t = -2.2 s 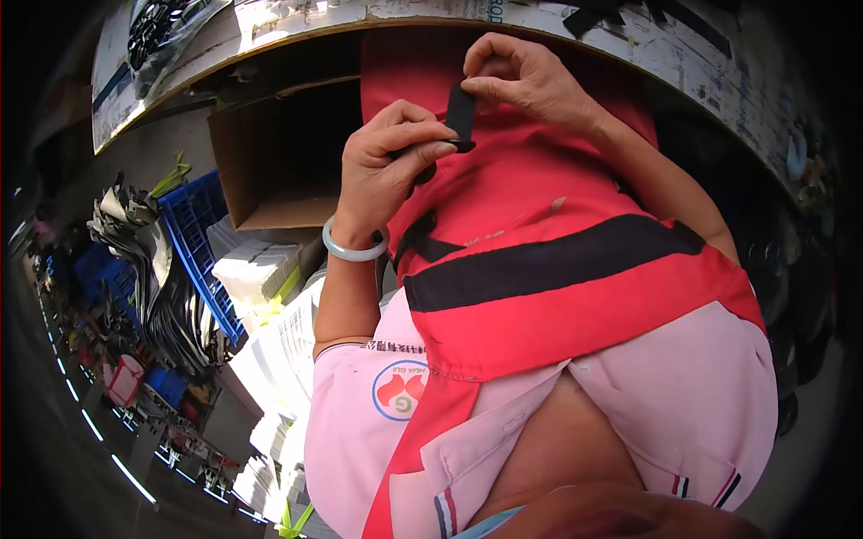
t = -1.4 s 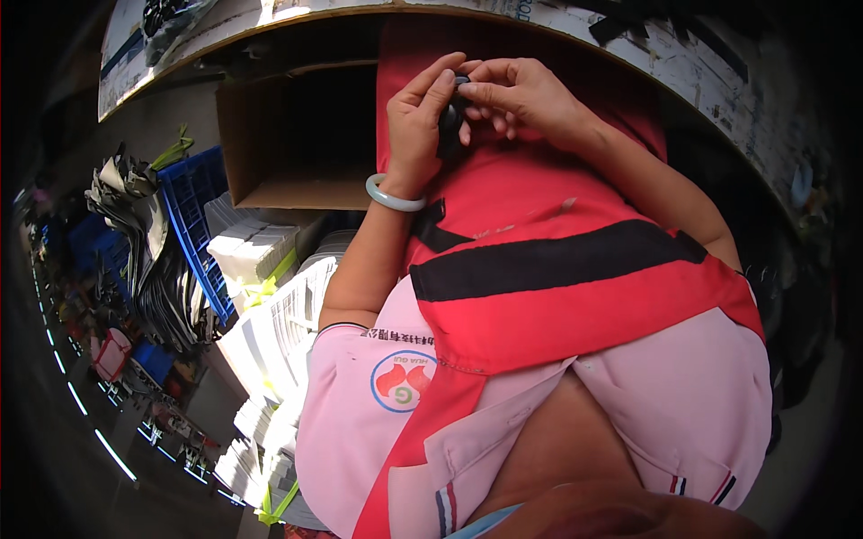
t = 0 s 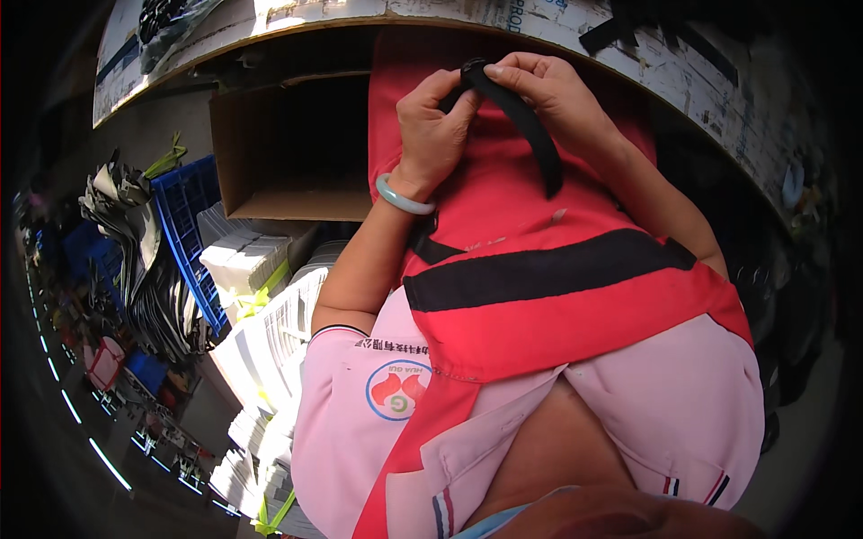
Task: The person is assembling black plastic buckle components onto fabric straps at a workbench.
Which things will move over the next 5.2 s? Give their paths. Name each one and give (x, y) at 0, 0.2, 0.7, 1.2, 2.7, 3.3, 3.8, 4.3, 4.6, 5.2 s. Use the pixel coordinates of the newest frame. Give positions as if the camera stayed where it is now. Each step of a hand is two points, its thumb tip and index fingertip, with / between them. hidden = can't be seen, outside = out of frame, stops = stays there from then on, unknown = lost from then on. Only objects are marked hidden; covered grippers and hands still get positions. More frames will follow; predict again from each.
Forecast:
handful of black plastic buckles: (449, 101) (451, 102) (442, 130) (458, 131) hidden (437, 142) (464, 125) (474, 113) (479, 113) (505, 108)
black fabric strap: (529, 124) (523, 115) (523, 119) (498, 91) (479, 96) hidden hidden hidden hidden hidden
black plastic buckle: (473, 69) (474, 66) (473, 69) (474, 76) (480, 124) hidden hidden hidden hidden hidden
left hand: (480, 93)/(480, 81) (476, 90)/(475, 79) (455, 75)/(470, 74) (463, 72)/(481, 74) (464, 132)/(475, 123) (436, 93)/(448, 87) (454, 73)/(474, 67) (487, 53)/(506, 83) (486, 60)/(500, 82) (506, 61)/(522, 71)
right hand: (492, 71)/(487, 85) (495, 62)/(484, 78) (491, 73)/(484, 75) (494, 72)/(484, 59) (488, 77)/(493, 81) (442, 120)/(441, 125) (475, 107)/(475, 97) (521, 83)/(514, 78) (581, 68)/(589, 39) (592, 37)/(606, 19)

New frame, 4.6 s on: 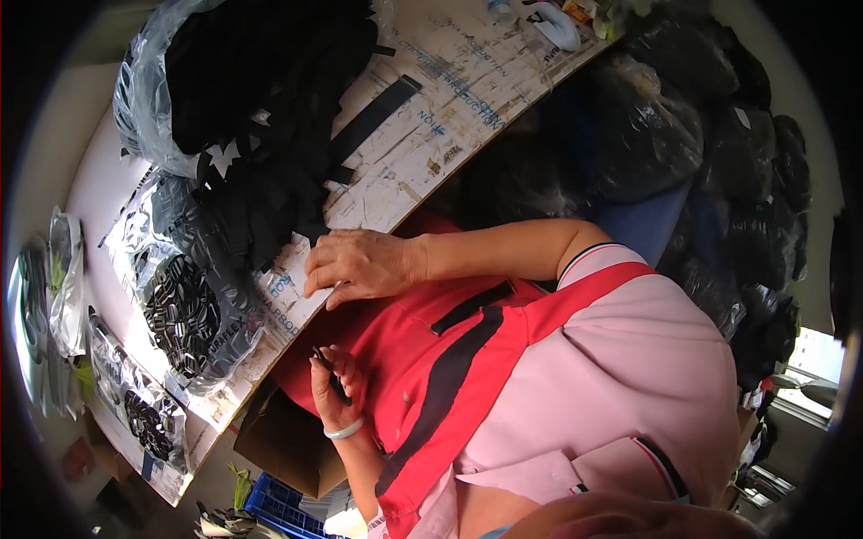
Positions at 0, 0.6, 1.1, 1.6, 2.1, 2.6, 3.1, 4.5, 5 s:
handful of black plastic buckles: (338, 389) (347, 364) (328, 354) (301, 336) (315, 345) (325, 351) (306, 368) (334, 394) (342, 408)
black fabric strap: hidden hidden (300, 140) (356, 307) (352, 309) (321, 319) (298, 326) hidden hidden
black plastic buckle: (321, 358) (325, 338) (313, 324) (301, 296) (309, 305) (303, 318) (314, 330) hidden hidden
black fabric strap: hidden hidden hidden hidden hidden hidden hidden (324, 297) (346, 363)
left hand: (308, 361)/(327, 359) (316, 340)/(327, 335) (309, 333)/(321, 332) (309, 311)/(313, 304) (322, 322)/(312, 310) (302, 325)/(307, 313) (320, 341)/(307, 333) (313, 382)/(299, 370) (309, 386)/(336, 392)
right hand: (335, 310)/(313, 295) (323, 255)/(311, 234) (277, 155)/(282, 143) (311, 298)/(323, 303) (308, 297)/(310, 303) (313, 315)/(310, 310) (315, 317)/(308, 313) (331, 285)/(313, 293) (324, 365)/(336, 367)

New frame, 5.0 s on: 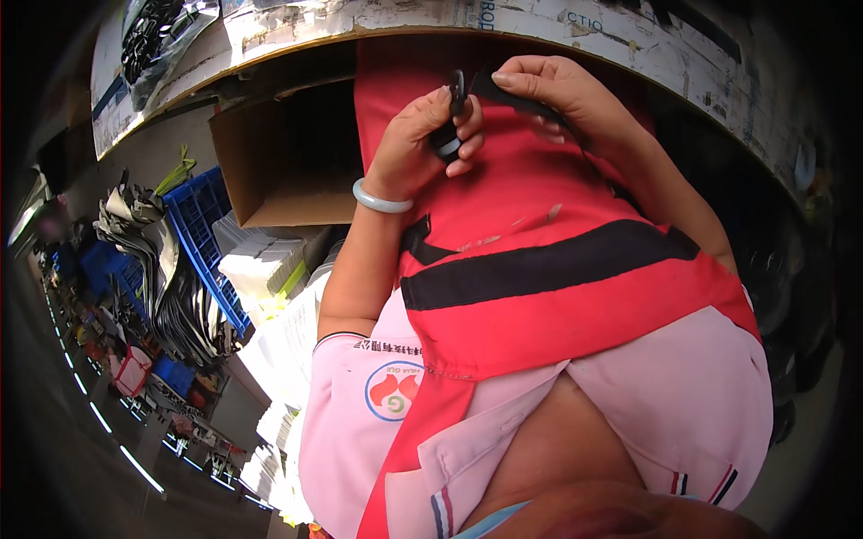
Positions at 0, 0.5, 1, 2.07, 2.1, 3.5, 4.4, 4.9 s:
handful of black plastic buckles: (445, 141) (444, 138) (448, 136) (430, 108) (427, 108) hidden (430, 109) (422, 103)
black fabric strap: (526, 105) (524, 128) (522, 129) (490, 95) (487, 95) hidden hidden hidden
black plastic buckle: (457, 90) (455, 103) (463, 98) (476, 76) (475, 76) hidden hidden hidden
black fabric strap: hidden hidden hidden hidden hidden outside (478, 57) (519, 100)
black plastic buckle: hidden hidden hidden hidden hidden (362, 117) (454, 89) (449, 63)
left hand: (438, 84)/(461, 119) (446, 100)/(468, 106) (452, 96)/(474, 86) (469, 92)/(469, 76) (469, 94)/(470, 77) (370, 134)/(361, 95) (462, 95)/(456, 96) (452, 74)/(453, 67)
right hand: (503, 81)/(502, 98) (483, 98)/(488, 115) (484, 91)/(483, 100) (496, 77)/(492, 69) (498, 71)/(492, 61) outside (481, 71)/(461, 45) (493, 56)/(492, 64)

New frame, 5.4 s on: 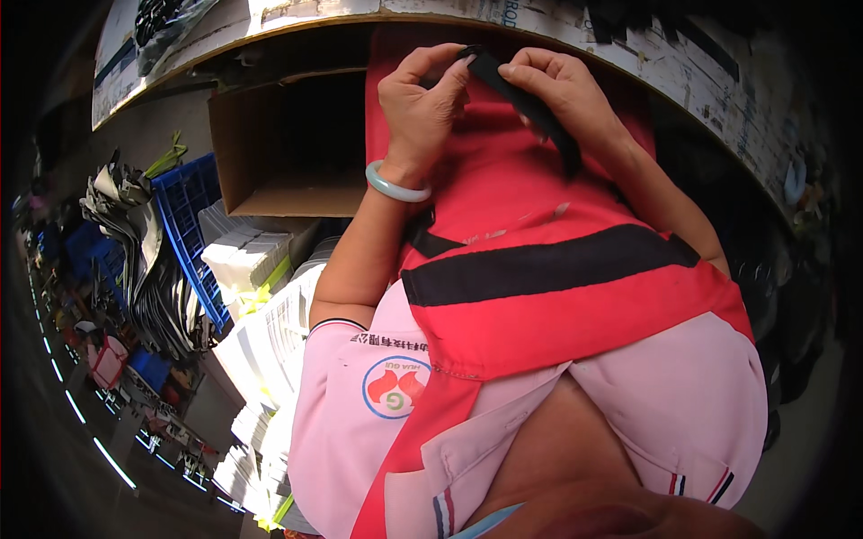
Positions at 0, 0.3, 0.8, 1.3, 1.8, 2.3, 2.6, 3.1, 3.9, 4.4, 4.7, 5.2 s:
handful of black plastic buckles: (430, 82) (432, 85) (448, 94) (452, 105) hidden hidden hidden hidden hidden hidden hidden hidden
black fabric strap: (531, 108) (527, 100) (520, 96) (504, 52) (493, 91) (489, 110) (490, 129) (487, 114) hidden hidden hidden hidden
black plastic buckle: (471, 54) (474, 46) (476, 52) (472, 56) (480, 64) (487, 83) (492, 103) (486, 112) hidden hidden hidden hidden
black plastic buckle: hidden hidden hidden hidden hidden hidden hidden hidden (413, 84) (437, 58) (445, 64) (461, 62)
left hand: (470, 66)/(467, 53) (477, 66)/(461, 38) (483, 79)/(458, 29) (459, 59)/(471, 58) (473, 80)/(475, 65) (472, 95)/(479, 81) (479, 112)/(488, 98) (469, 117)/(478, 106) (420, 81)/(428, 63) (440, 67)/(454, 68) (445, 58)/(465, 61) (473, 85)/(480, 84)
right hand: (507, 70)/(510, 90) (507, 56)/(502, 75) (499, 50)/(485, 36) (523, 72)/(517, 61) (503, 61)/(503, 72) (504, 69)/(501, 69) (501, 99)/(508, 109) (496, 77)/(503, 73) outside outside (497, 59)/(490, 69) (494, 63)/(488, 77)

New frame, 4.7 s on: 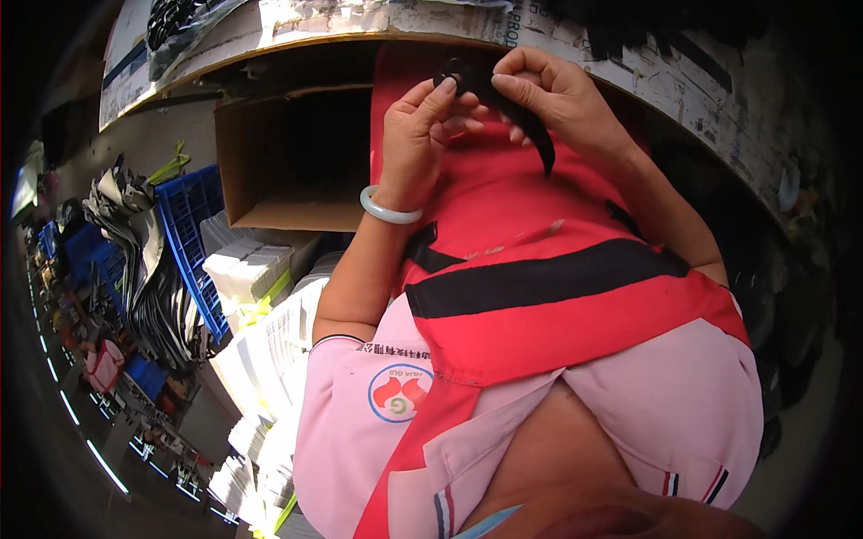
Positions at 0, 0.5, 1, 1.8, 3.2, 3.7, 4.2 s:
black fabric strap: (519, 115) (526, 123) (521, 121) (485, 93) (485, 104) (337, 159) hidden
black plastic buckle: (449, 82) (464, 81) (466, 80) (466, 82) (490, 122) (347, 159) hidden
left hand: (450, 77)/(468, 79) (475, 104)/(482, 102) (462, 101)/(463, 84) (457, 91)/(464, 80) (476, 127)/(481, 118) (339, 166)/(333, 148) outside
right hand: (499, 78)/(493, 88) (496, 82)/(490, 96) (493, 73)/(488, 81) (497, 104)/(490, 89) (495, 90)/(496, 89) (470, 115)/(467, 115) (479, 126)/(477, 129)

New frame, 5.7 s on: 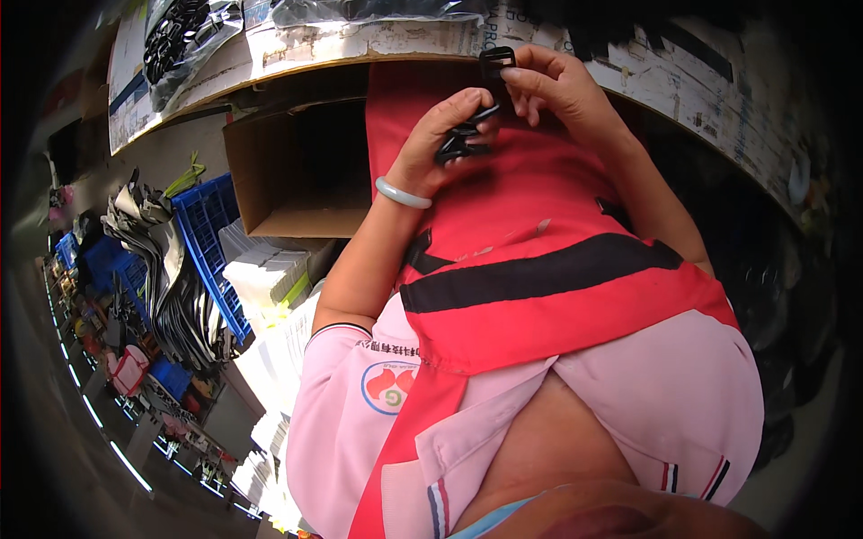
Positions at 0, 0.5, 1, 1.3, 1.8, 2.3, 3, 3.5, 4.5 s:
handful of black plastic buckles: (462, 137) (460, 158) (474, 175) (465, 158) (452, 137) (456, 117) (457, 134) (432, 135) (379, 191)
black plastic buckle: (496, 61) (452, 137) (502, 141) (495, 120) (471, 80) (482, 83) (466, 80) (484, 110) (427, 177)
black fabric strap: hidden hidden hidden hidden (542, 99) (533, 127) (487, 91) (490, 127) (425, 147)
left hand: (468, 94)/(493, 107) (474, 110)/(484, 120) (499, 143)/(514, 125) (488, 123)/(497, 129) (468, 93)/(474, 96) (481, 100)/(478, 87) (468, 89)/(472, 81) (470, 119)/(473, 102) (423, 181)/(423, 169)
right hand: (508, 74)/(503, 81) (469, 147)/(461, 142) (512, 135)/(510, 147) (535, 58)/(537, 37) (509, 63)/(501, 46) (498, 78)/(496, 96) (503, 89)/(494, 80) (498, 96)/(487, 102) (444, 138)/(445, 135)

